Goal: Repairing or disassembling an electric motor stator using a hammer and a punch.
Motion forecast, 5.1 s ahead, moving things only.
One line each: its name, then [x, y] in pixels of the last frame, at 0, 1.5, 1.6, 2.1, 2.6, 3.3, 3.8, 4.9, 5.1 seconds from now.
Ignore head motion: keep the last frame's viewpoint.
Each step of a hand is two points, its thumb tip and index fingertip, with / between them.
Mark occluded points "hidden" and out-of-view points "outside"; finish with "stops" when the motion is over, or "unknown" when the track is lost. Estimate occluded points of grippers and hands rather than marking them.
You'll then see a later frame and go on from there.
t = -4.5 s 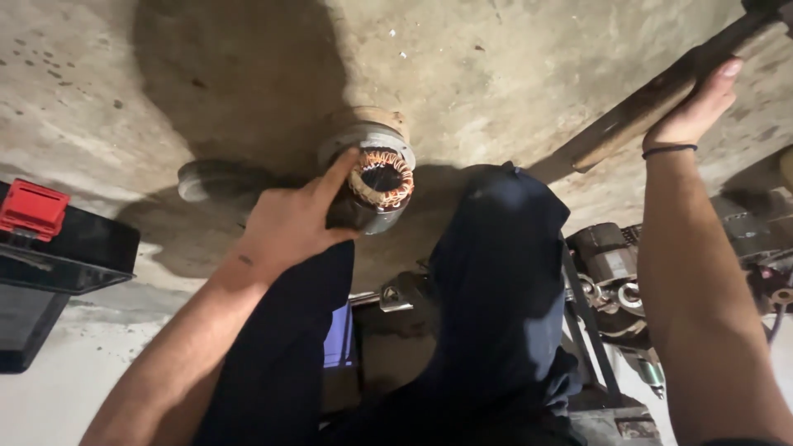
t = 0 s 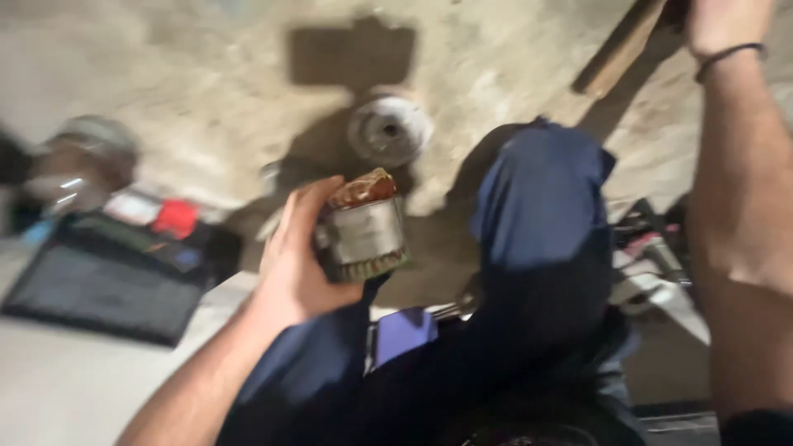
copper-wound motor stator: [364, 228] outside outside outside outside outside [408, 252] [385, 224] [382, 214]
wooden-handled sledge hammer: [634, 35] [700, 10] stops
steel punch: hidden outside outside outside outside outside [276, 278] hidden hidden
left hand: [360, 279]/[349, 187] outside outside outside outside outside [300, 283]/[288, 250] [392, 267]/[358, 198] [394, 240]/[363, 192]
right hand: outside outside/[465, 429] outside/[475, 442] outside/[445, 397] outside/[422, 370] outside/[449, 432] [417, 291]/[418, 195] [411, 248]/[397, 156] [409, 243]/[396, 160]

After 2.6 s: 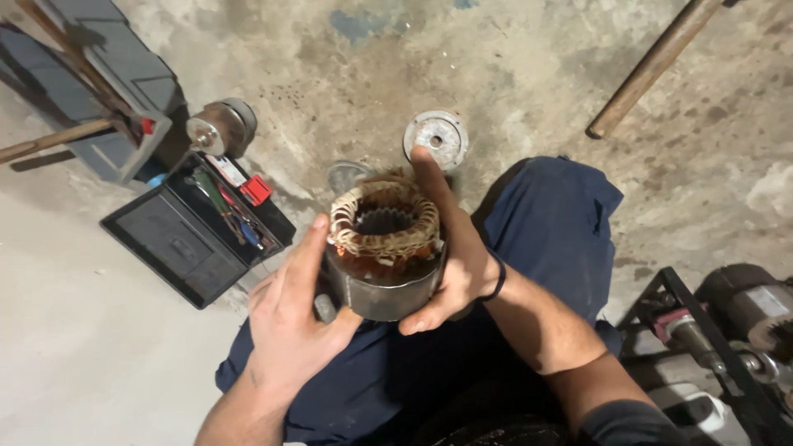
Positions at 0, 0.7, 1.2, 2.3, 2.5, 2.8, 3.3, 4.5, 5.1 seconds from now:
copper-wound motor stator: [385, 248] [389, 243] [418, 174] [390, 168] [391, 162] [393, 152] [375, 157] stops
wooden-handled sledge hammer: [669, 47] [669, 47] [669, 47] [669, 47] [669, 47] [669, 47] [669, 47] [668, 83] [458, 189]
steel punch: [325, 306] [333, 296] [315, 177] hidden hidden hidden [344, 168] [424, 150] [414, 159]
left hand: [360, 292]/[318, 218] [360, 280]/[323, 212] [333, 183]/[331, 160] [406, 204]/[394, 143] [413, 188]/[398, 146] [415, 173]/[397, 128] [366, 168]/[363, 146] [434, 151]/[429, 143] [440, 162]/[430, 150]
right hand: [409, 334]/[424, 151] [402, 328]/[436, 153] [423, 215]/[442, 131] [424, 202]/[431, 124] [424, 197]/[430, 121] [433, 187]/[437, 117] [458, 187]/[454, 156] [644, 98]/[686, 82] [510, 256]/[519, 195]

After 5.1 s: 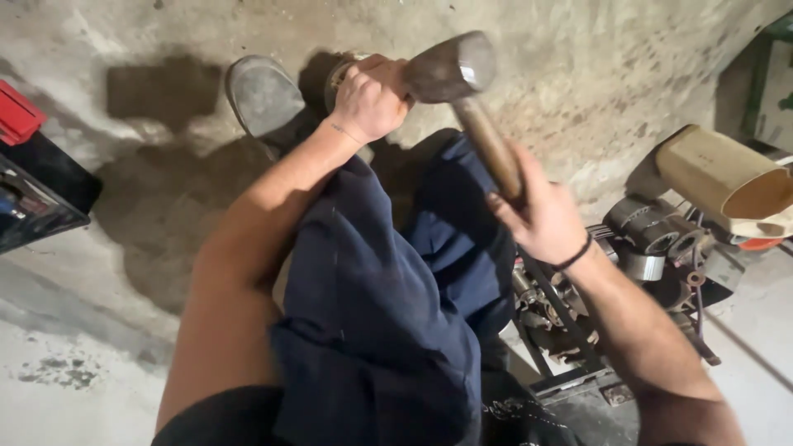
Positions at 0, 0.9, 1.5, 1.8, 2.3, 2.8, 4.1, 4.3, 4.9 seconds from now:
wooden-handled sledge hammer: [476, 121] [598, 120] [481, 132] [482, 134] [480, 133] [484, 134] [575, 161] [564, 164] [565, 172]
steel punch: [401, 77] [382, 89] [427, 130] [323, 17] [367, 59] hidden [429, 106] hidden hidden
left hand: [416, 89]/[415, 71] [397, 92]/[403, 72] [454, 123]/[453, 112] [375, 26]/[355, 28] [386, 68]/[392, 55] [422, 59]/[404, 43] [456, 109]/[474, 82] [456, 147]/[475, 131] [461, 126]/[482, 84]
right hand: [504, 198]/[530, 137] [542, 190]/[574, 165] [472, 194]/[477, 160] [476, 189]/[479, 159] [477, 185]/[477, 163] [479, 184]/[479, 164] [548, 193]/[536, 183] [540, 198]/[529, 186] [539, 201]/[536, 188]

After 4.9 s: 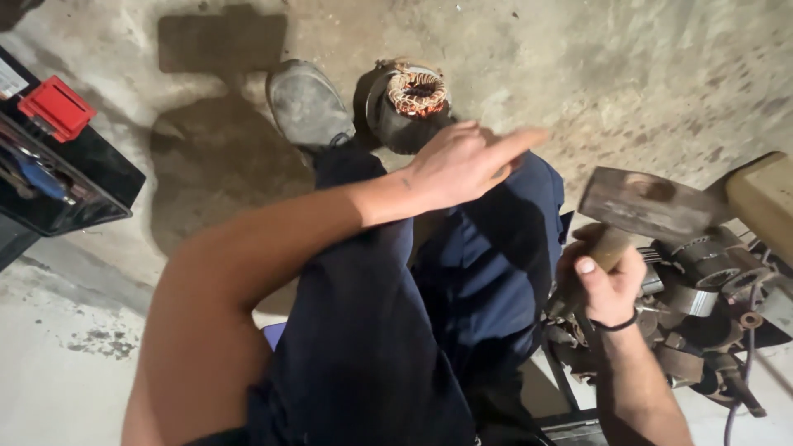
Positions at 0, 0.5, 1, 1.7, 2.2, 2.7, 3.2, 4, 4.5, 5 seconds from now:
copper-wound motor stator: [414, 107] [414, 107] [414, 107] [414, 107] [414, 107] [414, 107] [414, 107] [414, 107] [414, 107] [430, 124]
wooden-handled sledge hammer: [619, 238] [533, 205] [601, 216] [537, 211] [541, 210] [540, 203] [487, 141] [551, 173] [571, 136] [526, 186]
steel punch: hidden hidden hidden hidden hidden [416, 88] [408, 94] [398, 102] [303, 95] [328, 88]
left hand: [509, 168]/[543, 129] [501, 151]/[555, 120] [495, 136]/[513, 134] [468, 106]/[481, 98] [458, 91]/[471, 80] [452, 90]/[455, 79] [467, 113]/[481, 63] [426, 102]/[441, 68] [347, 74]/[338, 35] [424, 145]/[413, 106]
right hand: [582, 259]/[580, 236] [532, 244]/[552, 219] [583, 237]/[577, 231] [528, 224]/[522, 224] [529, 221]/[523, 217] [533, 220]/[528, 217] [499, 188]/[522, 151] [533, 215]/[574, 143] [549, 175]/[565, 158] [515, 191]/[510, 186]

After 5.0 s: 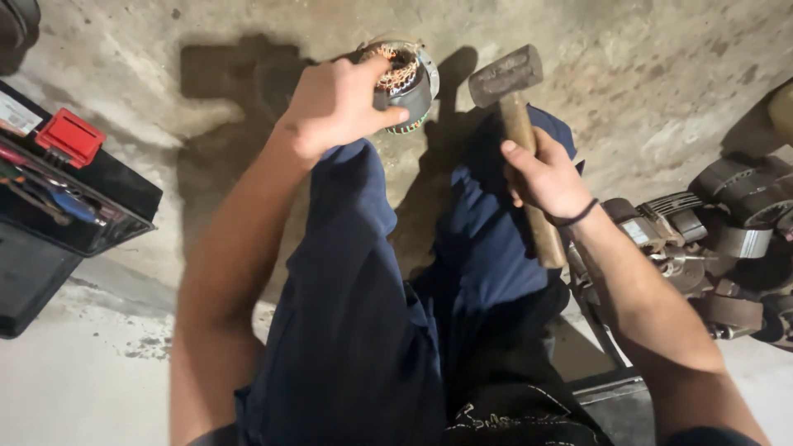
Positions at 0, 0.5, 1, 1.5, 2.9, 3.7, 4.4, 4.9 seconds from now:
copper-wound motor stator: [399, 89] [398, 102] [396, 112] stops
wooden-handled sledge hammer: [520, 134] [525, 121] [519, 119] [524, 79] [518, 69] [503, 53] [519, 123] [516, 124]
steel punch: [294, 77] [317, 64] [340, 51] hidden [371, 95] [380, 77] [396, 99] [384, 96]
left hand: [402, 114]/[384, 76] [346, 118]/[379, 97] [356, 60]/[362, 24] [393, 97]/[398, 69] [396, 101]/[405, 90] [400, 77]/[402, 68] [408, 94]/[407, 80] [405, 88]/[403, 78]
right hand: [508, 141]/[505, 138] [500, 134]/[501, 133] [501, 132]/[500, 130] [523, 109]/[531, 99] [513, 100]/[528, 92] [503, 93]/[523, 87] [503, 154]/[536, 119] [510, 137]/[536, 106]

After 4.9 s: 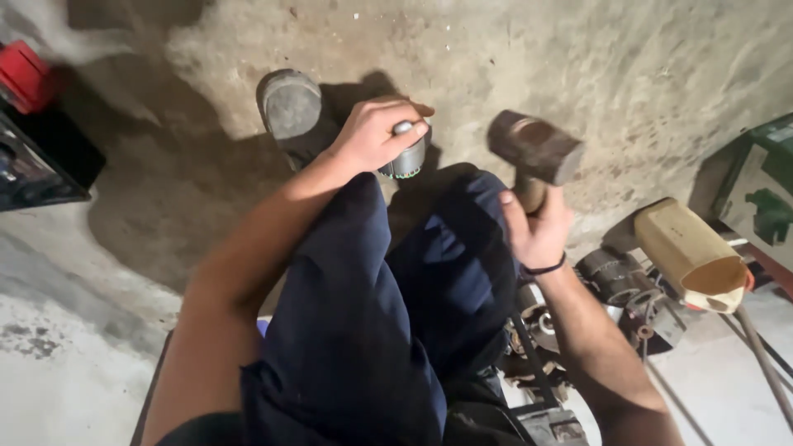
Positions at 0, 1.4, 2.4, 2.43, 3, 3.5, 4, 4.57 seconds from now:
copper-wound motor stator: [403, 149] [391, 138] [386, 142] [387, 142] [398, 118] [395, 115] [404, 105] [408, 105]
wooden-handled sledge hammer: [532, 180] [577, 148] stops
steel punch: [403, 128] hidden [350, 123] [346, 112] [353, 109] [353, 113] [359, 106] [364, 106]
left hand: [424, 127]/[424, 118] [354, 168]/[383, 142] [358, 152]/[371, 112] [358, 148]/[366, 104] [383, 139]/[375, 93] [388, 119]/[366, 102] [393, 122]/[376, 93] [394, 124]/[377, 96]
right hand: [502, 192]/[526, 173] [368, 171]/[406, 108] [374, 182]/[394, 109] [374, 181]/[395, 108] [379, 157]/[415, 101] [381, 141]/[424, 97] [382, 139]/[434, 97] [382, 140]/[433, 100]

